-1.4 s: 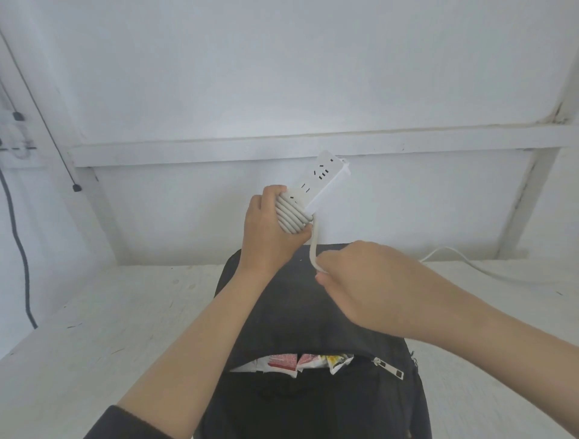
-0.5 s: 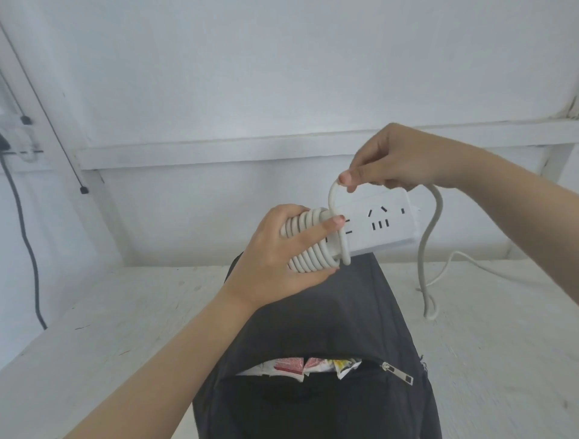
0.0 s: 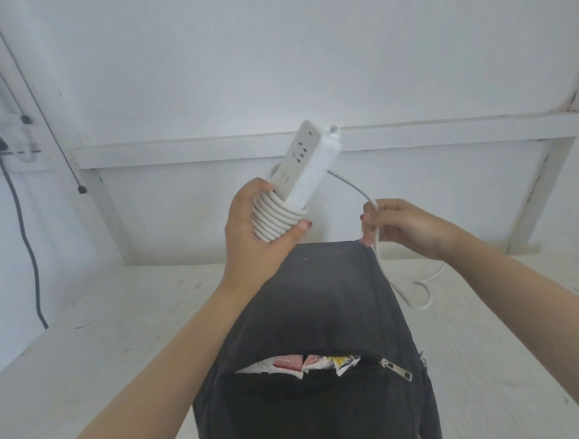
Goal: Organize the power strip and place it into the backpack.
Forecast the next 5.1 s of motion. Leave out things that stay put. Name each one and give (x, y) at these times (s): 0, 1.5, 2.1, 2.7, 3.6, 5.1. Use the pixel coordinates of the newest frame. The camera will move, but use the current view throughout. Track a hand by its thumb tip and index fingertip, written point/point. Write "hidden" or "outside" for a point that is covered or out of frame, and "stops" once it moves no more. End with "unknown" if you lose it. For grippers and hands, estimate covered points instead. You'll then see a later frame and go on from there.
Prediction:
white power strip with cord: (289, 190) (309, 242) (323, 219) (286, 205) (269, 212) (330, 243)
left hand: (308, 221)/(273, 187) (315, 252)/(288, 218) (323, 251)/(308, 199) (300, 228)/(271, 188) (276, 231)/(246, 189) (333, 280)/(329, 221)
right hand: (358, 223)/(376, 230) (291, 207)/(302, 214) (336, 204)/(350, 204) (332, 221)/(331, 224) (315, 263)/(310, 258) (329, 188)/(346, 204)

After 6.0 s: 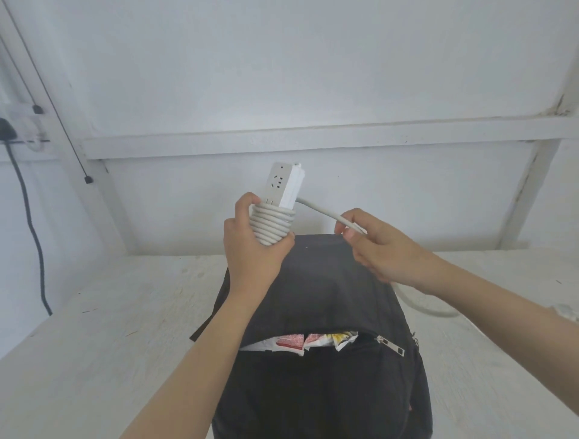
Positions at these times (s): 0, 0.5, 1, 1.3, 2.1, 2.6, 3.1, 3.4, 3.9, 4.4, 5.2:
white power strip with cord: (276, 210) (305, 223) (320, 240) (323, 244) (283, 214) (289, 205) (303, 210) (317, 216) (350, 243) (363, 242) (306, 209)
left hand: (296, 232)/(262, 197) (317, 245)/(295, 203) (321, 269)/(297, 208) (327, 276)/(328, 228) (302, 231)/(273, 195) (305, 221)/(278, 190) (314, 227)/(292, 194) (323, 236)/(308, 199) (343, 267)/(340, 216) (361, 272)/(372, 229) (321, 225)/(293, 183)
right hand: (341, 228)/(338, 238) (364, 272)/(370, 270) (310, 197)/(340, 184) (318, 204)/(342, 193) (344, 241)/(373, 249) (378, 213)/(373, 228) (391, 235)/(384, 235) (391, 269)/(402, 268) (353, 172)/(332, 173) (356, 188)/(345, 197) (355, 241)/(355, 251)

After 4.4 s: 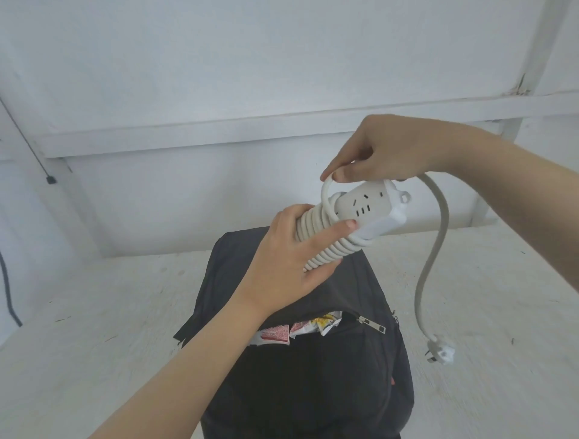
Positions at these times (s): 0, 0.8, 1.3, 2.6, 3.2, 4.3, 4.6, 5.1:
white power strip with cord: (339, 226) (282, 197) (290, 201) (335, 239) (324, 229) (337, 232) (344, 250) (359, 245)
left hand: (339, 256)/(346, 212) (298, 213)/(267, 171) (304, 218)/(277, 175) (336, 264)/(335, 216) (331, 256)/(320, 204) (336, 252)/(340, 196) (339, 273)/(347, 212) (356, 285)/(310, 192)
right hand: (329, 172)/(319, 182) (333, 227)/(333, 237) (377, 194)/(398, 209) (330, 195)/(345, 209) (350, 207)/(367, 223) (406, 194)/(402, 218) (352, 234)/(348, 227) (370, 184)/(356, 176)

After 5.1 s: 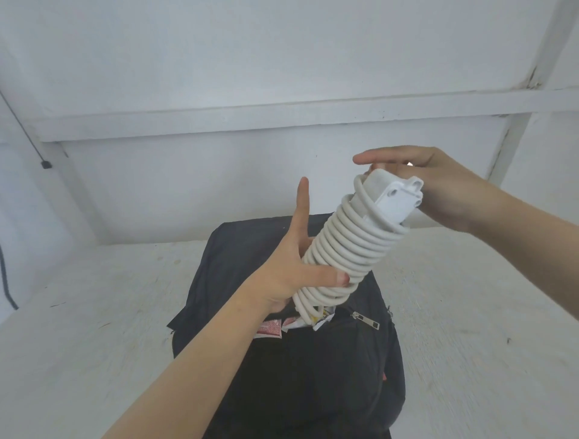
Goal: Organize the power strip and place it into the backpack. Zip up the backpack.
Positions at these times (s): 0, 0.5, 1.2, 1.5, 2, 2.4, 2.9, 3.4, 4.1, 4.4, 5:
white power strip with cord: (355, 239) (345, 227) (348, 251) (365, 266) (389, 330) (396, 374) outside (250, 378) (230, 351) (234, 347) hidden
black backpack: (291, 330) (291, 330) (291, 330) (291, 330) (291, 330) (279, 324) (276, 312) (274, 310) (269, 313) (267, 315) (284, 319)
left hand: (350, 280)/(307, 183) (345, 248)/(308, 189) (299, 214)/(317, 220) (292, 241)/(301, 230) (265, 401)/(274, 306) outside/(274, 352) (223, 318)/(240, 310) (226, 263)/(222, 293) (229, 263)/(198, 301) (224, 276)/(248, 278) (204, 398)/(250, 356)
right hand: (369, 175)/(354, 167) (347, 231)/(383, 137) (366, 222)/(392, 191) (386, 236)/(409, 225) (417, 309)/(460, 301) (430, 360)/(493, 371) outside (267, 355)/(347, 377) (259, 334)/(306, 328) (263, 342)/(308, 322) (343, 378)/(387, 348)

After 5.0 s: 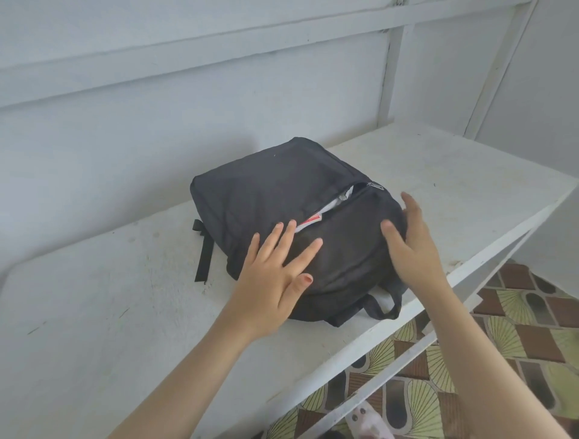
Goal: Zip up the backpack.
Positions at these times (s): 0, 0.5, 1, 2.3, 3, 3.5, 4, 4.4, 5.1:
left hand: (310, 267)/(318, 236) (310, 278)/(302, 238) (320, 232)/(315, 217) (370, 189)/(372, 199) (317, 218)/(335, 229) (315, 225)/(312, 229) (316, 217)/(267, 178) (306, 217)/(256, 178) (328, 217)/(314, 232)
right hand: (385, 217)/(400, 190) (384, 221)/(389, 201) (380, 189)/(377, 191) (367, 192)/(362, 177) (367, 192)/(359, 187) (327, 210)/(318, 203) (327, 210)/(319, 203) (327, 212)/(320, 205) (330, 207)/(324, 203)

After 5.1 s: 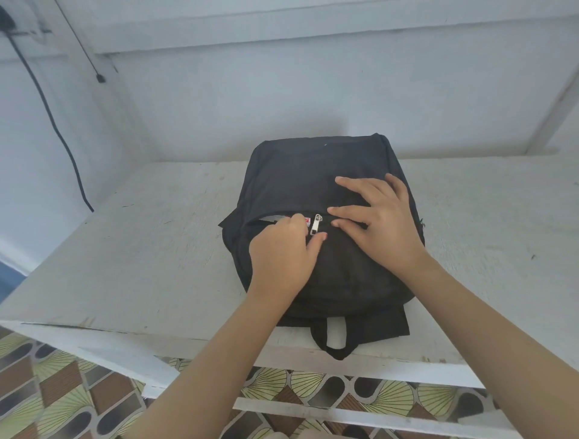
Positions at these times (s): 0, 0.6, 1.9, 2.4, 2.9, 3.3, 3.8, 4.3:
left hand: (324, 224)/(305, 232) (298, 222)/(296, 234) (299, 230)/(294, 242) (286, 219)/(275, 194) (296, 212)/(261, 181) (291, 222)/(295, 225) (305, 229)/(304, 234) (243, 233)/(250, 233)
right hand: (335, 216)/(332, 210) (339, 211)/(334, 207) (304, 220)/(307, 217) (325, 217)/(330, 227) (316, 226)/(321, 234) (316, 229)/(315, 226) (324, 228)/(318, 208) (325, 217)/(324, 218)

